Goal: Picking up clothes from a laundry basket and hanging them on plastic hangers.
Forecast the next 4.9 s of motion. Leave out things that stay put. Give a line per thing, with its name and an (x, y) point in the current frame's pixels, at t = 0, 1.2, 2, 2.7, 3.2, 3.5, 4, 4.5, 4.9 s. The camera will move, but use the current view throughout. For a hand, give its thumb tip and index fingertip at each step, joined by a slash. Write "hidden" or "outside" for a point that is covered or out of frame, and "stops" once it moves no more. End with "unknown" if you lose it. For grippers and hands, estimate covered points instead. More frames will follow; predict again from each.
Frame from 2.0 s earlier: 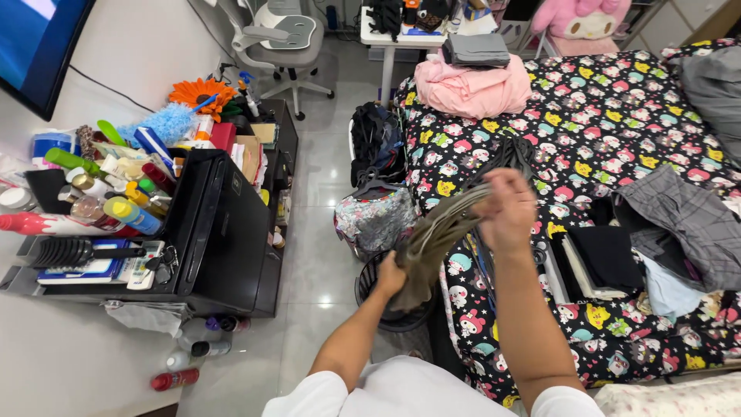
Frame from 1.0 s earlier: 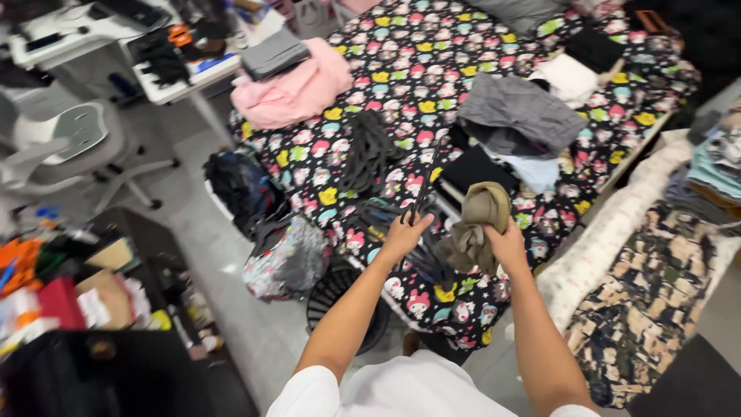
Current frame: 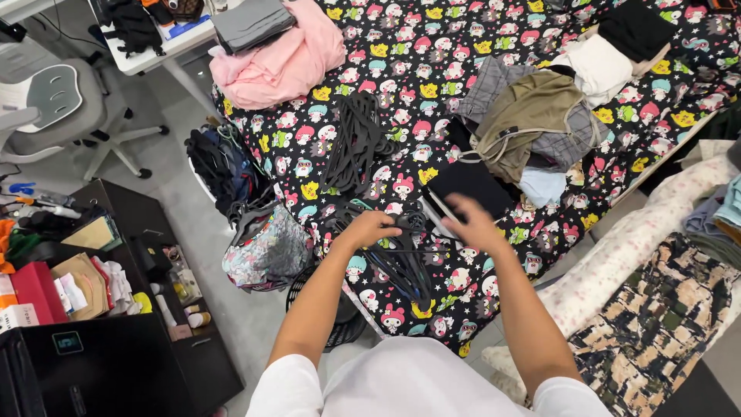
black plastic hanger: (399, 241) (383, 247) hidden hidden hidden hidden hidden hidden hidden
black plastic hanger: (252, 217) (252, 217) (252, 217) (252, 217) (252, 217) (252, 217) (253, 229) (255, 232) (247, 232)
left hand: (399, 234)/(392, 227) (346, 290)/(327, 274) (245, 348)/(225, 340) (214, 313)/(199, 305) (189, 298)/(180, 288) (198, 288)/(189, 279) (205, 283)/(199, 276) (196, 287)/(189, 279) (170, 277)/(164, 268)
right hand: (444, 223)/(450, 197) (408, 246)/(421, 233) (269, 327)/(265, 316) (258, 281)/(256, 271) (238, 257)/(246, 249) (231, 259)/(238, 247) (229, 256)/(236, 240) (232, 250)/(236, 248) (227, 249)/(231, 246)

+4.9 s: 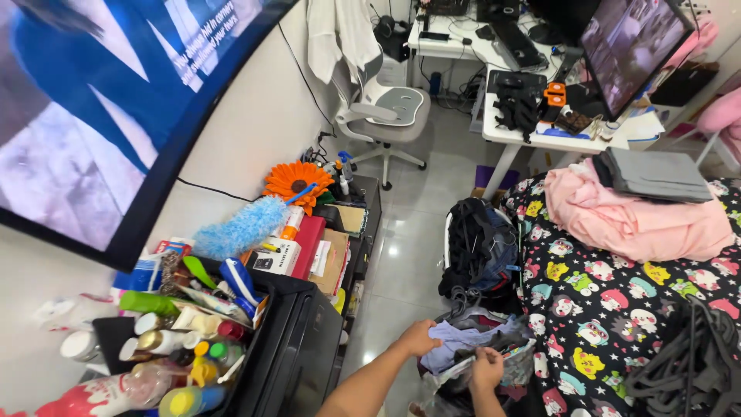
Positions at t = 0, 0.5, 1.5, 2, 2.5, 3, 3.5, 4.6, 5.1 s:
pale floral shorts: (498, 365) (515, 368) outside outside outside outside outside outside outside
black plastic hanger: (500, 341) (518, 334) outside outside outside outside outside outside outside
left hand: (443, 343)/(435, 323) (457, 355)/(450, 337) outside outside outside outside outside outside outside
right hand: (478, 344)/(484, 345) (478, 354)/(485, 351) outside outside outside outside outside outside outside

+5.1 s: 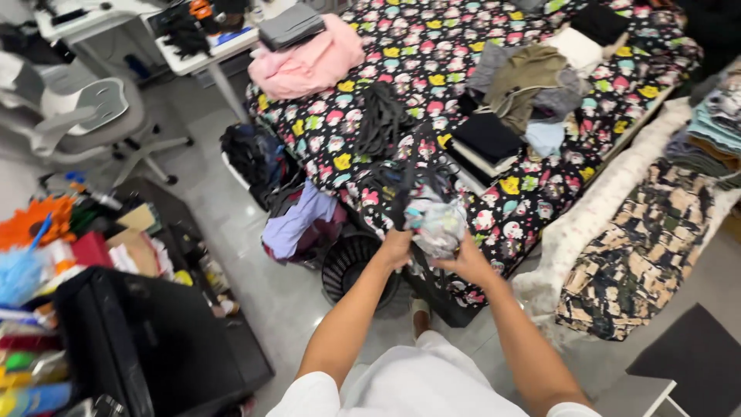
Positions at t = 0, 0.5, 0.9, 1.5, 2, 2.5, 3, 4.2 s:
pale floral shorts: (438, 226) (536, 150) (542, 71) (542, 71) (542, 71) (542, 71) hidden hidden
black plastic hanger: (405, 195) (428, 155) (423, 173) (425, 188) (420, 186) (420, 186) (420, 186) hidden
left hand: (421, 229)/(423, 212) (425, 165)/(410, 160) (415, 187)/(402, 176) (411, 205)/(388, 209) (419, 205)/(404, 207) (371, 218)/(350, 223) (294, 275)/(278, 280) (244, 251)/(236, 252)
right hand: (436, 262)/(450, 224) (543, 139)/(561, 132) (461, 157)/(461, 137) (441, 197)/(448, 190) (435, 192)/(448, 184) (385, 199)/(385, 187) (312, 256)/(308, 246) (297, 233)/(302, 226)

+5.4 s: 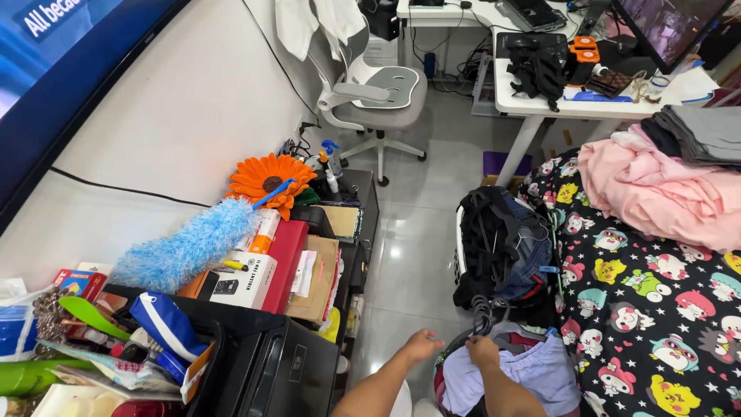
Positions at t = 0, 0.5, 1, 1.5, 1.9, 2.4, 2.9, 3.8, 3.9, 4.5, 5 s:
lavender shorts: (515, 376) (532, 375) (534, 410) outside outside outside outside outside outside outside outside
black plastic hanger: (492, 331) (505, 335) (538, 353) outside outside outside outside outside outside outside outside
left hand: (445, 343)/(435, 334) (481, 383)/(470, 348) outside/(491, 395) outside outside outside outside outside outside outside outside
right hand: (465, 340)/(470, 337) (488, 349)/(491, 339) (565, 401)/(593, 369) outside outside outside outside outside outside outside unknown

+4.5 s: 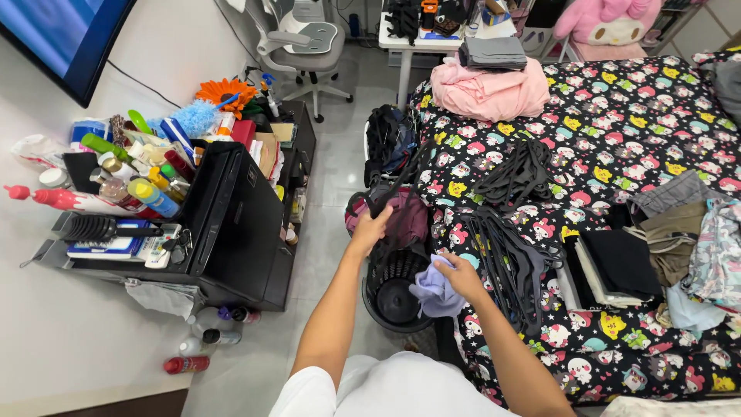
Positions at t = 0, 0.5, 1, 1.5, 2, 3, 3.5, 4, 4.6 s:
lavender shorts: (438, 290) (484, 300) (687, 257) (676, 234) stops
black plastic hanger: (396, 191) (468, 258) (528, 223) (518, 269) (524, 264) (524, 264) hidden hidden hidden
left hand: (391, 207)/(390, 211) (486, 299)/(467, 290) (535, 235)/(528, 240) (520, 277)/(519, 270) (459, 266)/(448, 235) (411, 258)/(394, 237) (341, 231)/(330, 214) (315, 211)/(307, 199) (332, 195)/(327, 186)
right hand: (435, 263)/(434, 258) (526, 272)/(536, 252) outside (536, 291)/(542, 282) (542, 297)/(558, 294) (457, 249)/(463, 232) (378, 232)/(380, 220) (358, 225)/(362, 218) (365, 205)/(369, 205)

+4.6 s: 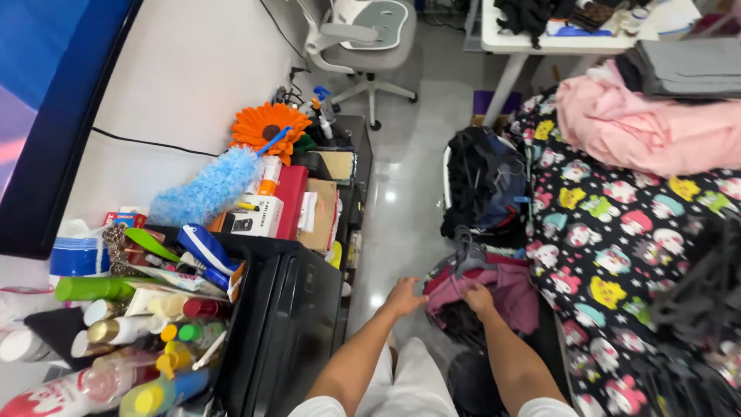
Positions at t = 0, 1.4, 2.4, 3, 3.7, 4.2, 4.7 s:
mauve pink shorts: (492, 295) (484, 305) (425, 390) outside outside outside outside
black plastic hanger: (472, 262) hidden (442, 345) outside outside outside (562, 381)
left hand: (429, 299)/(418, 278) (432, 289)/(423, 270) outside outside outside outside outside
right hand: (459, 288)/(461, 283) (472, 294)/(474, 285) (503, 386)/(523, 356) outside outside outside outside

